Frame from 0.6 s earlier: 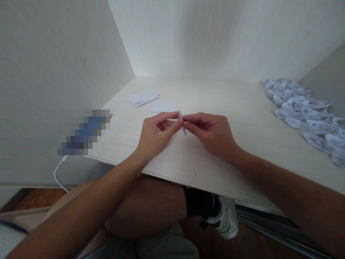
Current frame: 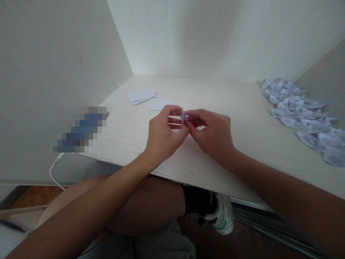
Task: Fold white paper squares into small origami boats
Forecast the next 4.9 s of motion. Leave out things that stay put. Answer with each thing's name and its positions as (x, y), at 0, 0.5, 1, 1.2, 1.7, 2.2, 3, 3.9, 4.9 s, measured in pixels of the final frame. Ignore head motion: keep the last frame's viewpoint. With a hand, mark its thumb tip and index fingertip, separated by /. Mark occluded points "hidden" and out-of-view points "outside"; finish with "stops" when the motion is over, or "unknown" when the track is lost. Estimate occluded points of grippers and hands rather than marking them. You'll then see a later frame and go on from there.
small folded white paper: (184, 117) (188, 115) (190, 114) (192, 116) (189, 114) (187, 122) (180, 128) (179, 129) (180, 123)
left hand: (187, 124)/(183, 112) (187, 122)/(187, 106) (190, 125)/(190, 108) (189, 126)/(192, 111) (188, 116)/(190, 110) (183, 121)/(186, 115) (180, 127)/(175, 124) (180, 126)/(179, 132) (179, 129)/(179, 132)
right hand: (186, 121)/(180, 116) (189, 117)/(186, 114) (188, 116)/(190, 113) (187, 114)/(191, 112) (191, 114)/(185, 114) (188, 119)/(183, 118) (186, 125)/(178, 127) (179, 130)/(179, 131) (179, 128)/(182, 131)

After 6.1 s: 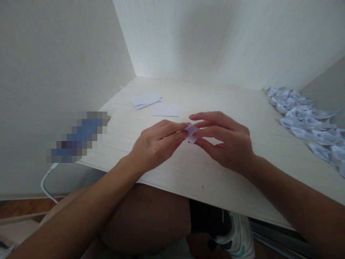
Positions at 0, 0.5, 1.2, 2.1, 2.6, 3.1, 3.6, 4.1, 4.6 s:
small folded white paper: (192, 133) (193, 137) (186, 137) (186, 132) (187, 131) (187, 135) (186, 136) (187, 137) (186, 139)
left hand: (185, 137)/(191, 135) (184, 139)/(190, 137) (188, 141)/(184, 144) (186, 138)/(183, 138) (187, 136)/(183, 135) (186, 139)/(182, 139) (190, 140)/(185, 131) (189, 140)/(184, 133) (192, 142)/(187, 133)
right hand: (192, 138)/(191, 140) (194, 142)/(194, 145) (185, 136)/(186, 139) (191, 135)/(188, 139) (189, 135)/(188, 138) (188, 138)/(190, 141) (185, 140)/(193, 136) (186, 139)/(187, 136) (185, 137)/(188, 138)

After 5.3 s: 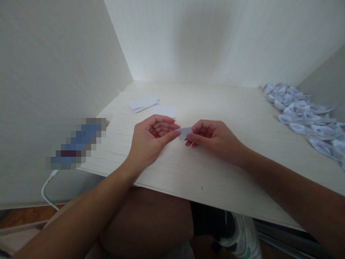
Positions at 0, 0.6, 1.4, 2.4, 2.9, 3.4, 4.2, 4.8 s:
small folded white paper: (185, 134) (185, 136) (184, 142) (180, 142) (181, 142) (183, 145) (188, 143) (191, 140)
left hand: (182, 133)/(174, 122) (187, 135)/(177, 122) (188, 143)/(180, 127) (189, 147)/(185, 141) (190, 146)/(184, 137) (187, 150)/(184, 134) (192, 150)/(191, 134) (194, 144)/(192, 131)
right hand: (184, 137)/(189, 137) (185, 136)/(181, 138) (187, 138)/(187, 144) (185, 141)/(188, 150) (188, 144)/(194, 152) (185, 142)/(193, 150) (188, 140)/(191, 145) (187, 135)/(193, 143)

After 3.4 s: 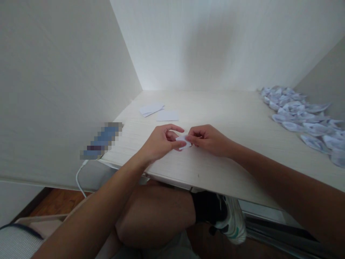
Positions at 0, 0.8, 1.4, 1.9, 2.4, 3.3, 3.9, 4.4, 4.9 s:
small folded white paper: (184, 141) (188, 140) (191, 137) (192, 133) (195, 134) (189, 137) (189, 132) stops
left hand: (187, 145)/(184, 132) (192, 146)/(191, 133) (194, 141)/(192, 131) (194, 135)/(191, 128) (203, 146)/(198, 130) (196, 146)/(190, 135) (188, 139)/(191, 131) (191, 139)/(189, 134) (189, 136)/(190, 134)
right hand: (185, 138)/(192, 145) (188, 137)/(190, 142) (186, 132)/(192, 139) (190, 129)/(195, 130) (193, 128)/(200, 128) (193, 139)/(190, 133) (193, 134)/(192, 131) (195, 134)/(194, 135) (193, 136)/(195, 134)

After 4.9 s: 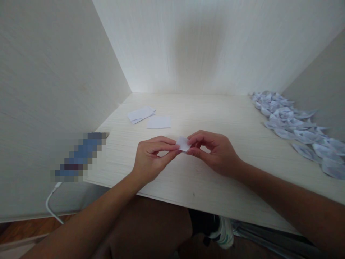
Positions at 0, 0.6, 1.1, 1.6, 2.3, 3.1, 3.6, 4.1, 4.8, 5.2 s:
small folded white paper: (183, 145) (184, 146) (184, 148) (184, 147) (184, 149) (184, 151) (184, 154) (182, 152) (181, 148) (182, 146)
left hand: (182, 150)/(183, 148) (185, 150)/(181, 149) (186, 148)/(183, 144) (188, 147)/(180, 142) (189, 151)/(182, 143) (187, 155)/(177, 145) (192, 156)/(178, 150) (188, 160)/(182, 151) (185, 155)/(181, 145) (187, 153)/(181, 141)

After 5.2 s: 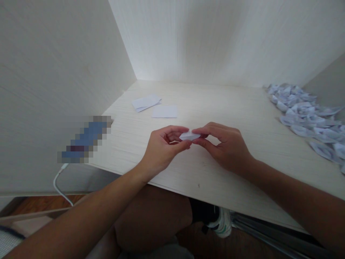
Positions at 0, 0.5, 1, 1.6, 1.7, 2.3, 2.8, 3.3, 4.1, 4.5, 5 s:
left hand: (195, 143)/(189, 132) (195, 140)/(190, 131) (193, 142)/(190, 132) (193, 141)/(191, 136) (194, 143)/(192, 136) (197, 144)/(193, 136) (196, 139)/(195, 136) (196, 139)/(193, 138) (197, 137)/(192, 137) (197, 137)/(193, 138) (195, 139)/(192, 140)
right hand: (193, 139)/(190, 135) (193, 137)/(191, 134) (192, 139)/(189, 137) (192, 139)/(190, 139) (193, 138)/(191, 138) (191, 139)/(194, 137) (190, 138)/(196, 139) (190, 137)/(195, 139) (191, 136)/(194, 139) (191, 137)/(194, 139) (188, 140)/(193, 142)

